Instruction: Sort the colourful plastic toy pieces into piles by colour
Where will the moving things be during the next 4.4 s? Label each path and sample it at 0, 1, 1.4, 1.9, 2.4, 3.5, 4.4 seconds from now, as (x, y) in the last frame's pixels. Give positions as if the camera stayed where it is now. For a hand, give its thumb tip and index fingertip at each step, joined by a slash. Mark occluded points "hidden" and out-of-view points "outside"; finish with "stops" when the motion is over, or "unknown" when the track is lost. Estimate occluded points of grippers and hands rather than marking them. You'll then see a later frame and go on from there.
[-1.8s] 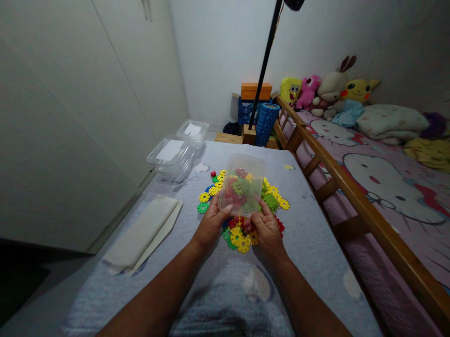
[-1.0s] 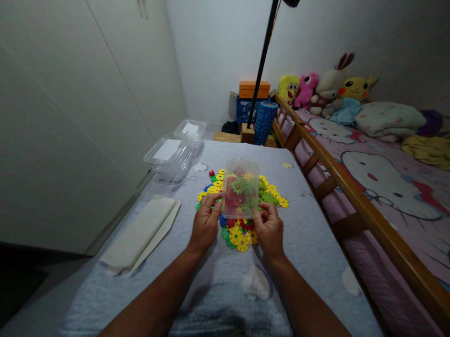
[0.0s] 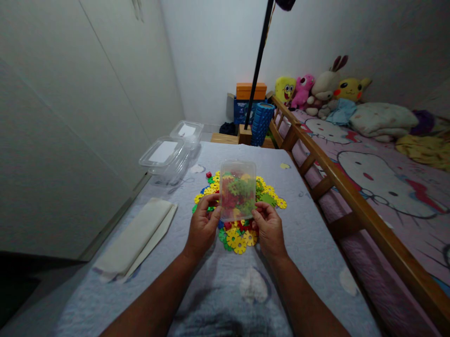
clear plastic container: (238, 191) (236, 191) (237, 192) (232, 185) (154, 136) (155, 142) (156, 142)
left hand: (221, 206)/(221, 198) (221, 204)/(220, 198) (222, 203)/(220, 201) (216, 198)/(209, 196) (130, 147)/(129, 145) (137, 152)/(119, 140) (236, 215)/(228, 186)
right hand: (252, 210)/(256, 206) (251, 211)/(253, 202) (251, 212)/(253, 204) (253, 213)/(255, 203) (254, 211)/(255, 205) (265, 208)/(265, 203) (243, 226)/(252, 190)

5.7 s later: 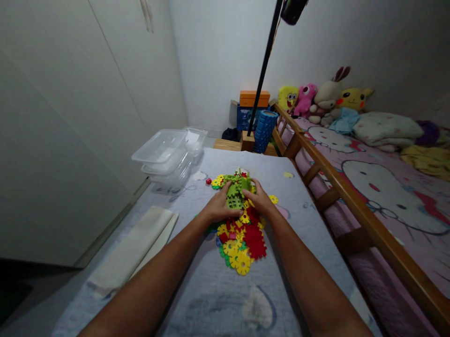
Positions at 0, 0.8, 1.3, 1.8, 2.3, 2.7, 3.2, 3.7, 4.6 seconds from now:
left hand: (242, 213)/(232, 180) (218, 264)/(209, 207) (230, 239)/(229, 204) (246, 206)/(240, 189) (226, 190)/(220, 177) (230, 214)/(221, 181) (237, 209)/(233, 178) (236, 193)/(231, 179) (230, 179)/(227, 172)
right hand: (242, 191)/(247, 179) (252, 244)/(256, 202) (246, 236)/(248, 201) (249, 208)/(251, 193) (246, 187)/(248, 176) (242, 177)/(249, 169) (234, 185)/(238, 174) (242, 184)/(240, 180) (243, 223)/(250, 191)

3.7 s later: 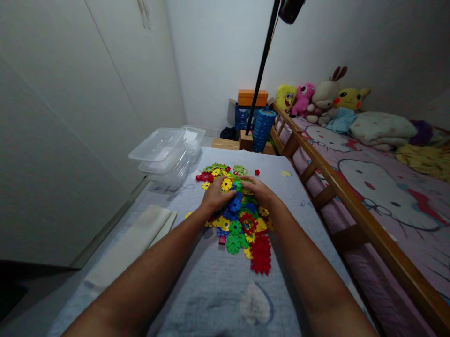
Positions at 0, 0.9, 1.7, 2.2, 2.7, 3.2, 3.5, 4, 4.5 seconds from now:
left hand: (234, 191)/(229, 177) (229, 178)/(225, 171) (233, 199)/(236, 187) (218, 261)/(215, 211) (224, 229)/(219, 198) (216, 206)/(212, 194) (218, 221)/(205, 193) (230, 216)/(223, 188) (223, 200)/(218, 188)
right hand: (240, 183)/(238, 179) (241, 222)/(248, 189) (248, 198)/(249, 186) (236, 201)/(241, 183) (238, 218)/(227, 199) (252, 185)/(249, 178) (231, 180)/(235, 171) (228, 203)/(224, 185) (259, 213)/(252, 199)

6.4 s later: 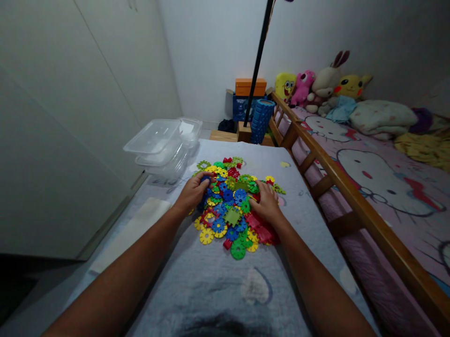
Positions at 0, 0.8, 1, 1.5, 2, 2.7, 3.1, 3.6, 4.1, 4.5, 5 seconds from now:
heap of colourful plastic toy pieces: (231, 204) (231, 206) (231, 206) (233, 209) (233, 211) (233, 212) (232, 213) (230, 214) (233, 215) (232, 215) (232, 211)
left hand: (212, 180)/(215, 177) (209, 181)/(208, 173) (216, 189)/(217, 175) (217, 167)/(214, 163) (224, 179)/(227, 169) (226, 179)/(232, 175) (238, 190)/(232, 189) (230, 166)/(231, 159) (240, 175)/(242, 168) (232, 193)/(235, 194) (214, 247)/(216, 196)
right hand: (251, 199)/(253, 182) (222, 178)/(223, 167) (224, 190)/(222, 181) (265, 184)/(263, 181) (249, 192)/(247, 184) (256, 185)/(254, 183) (255, 185)/(254, 184) (257, 183)/(254, 184) (258, 182)/(254, 184) (256, 183)/(253, 184) (252, 187)/(249, 184)

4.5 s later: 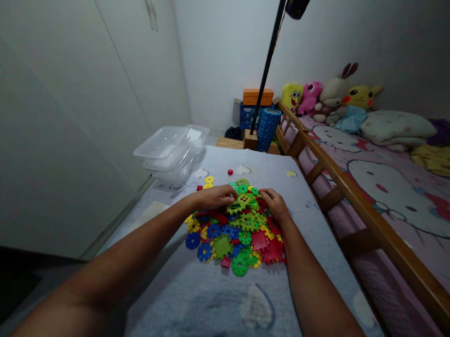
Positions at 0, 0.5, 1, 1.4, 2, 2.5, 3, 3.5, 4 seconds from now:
heap of colourful plastic toy pieces: (234, 224) (235, 220) (237, 221) (235, 219) (237, 213) stops
left hand: (235, 201)/(238, 202) (214, 257)/(219, 204) (236, 223)/(233, 189) (209, 274)/(209, 212) (236, 249)/(227, 204) (236, 219)/(234, 195) (233, 188)/(229, 181) (226, 205)/(229, 195) (236, 202)/(241, 197)
right hand: (261, 192)/(258, 193) (256, 196)/(254, 193) (249, 198)/(244, 191) (266, 236)/(269, 198) (249, 236)/(255, 205) (236, 215)/(246, 191) (262, 189)/(264, 186) (246, 207)/(246, 195) (249, 200)/(245, 194)

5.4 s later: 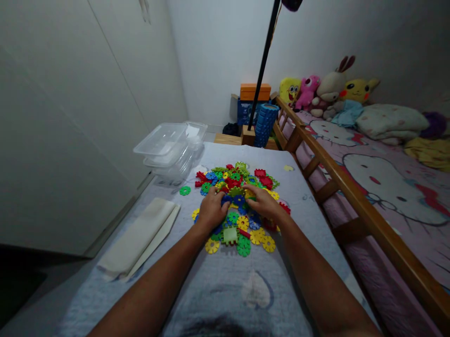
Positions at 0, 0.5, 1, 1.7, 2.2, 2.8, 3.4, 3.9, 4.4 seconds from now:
left hand: (228, 202)/(227, 197) (224, 180)/(227, 179) (218, 174)/(213, 167) (233, 211)/(232, 185) (218, 211)/(212, 189) (226, 238)/(225, 204) (230, 207)/(234, 193) (239, 176)/(242, 169) (223, 178)/(217, 171)
right hand: (248, 201)/(238, 188) (254, 181)/(255, 173) (244, 200)/(239, 193) (251, 218)/(252, 194) (241, 193)/(241, 181) (243, 246)/(244, 207) (248, 217)/(247, 201) (259, 198)/(258, 191) (256, 184)/(259, 178)

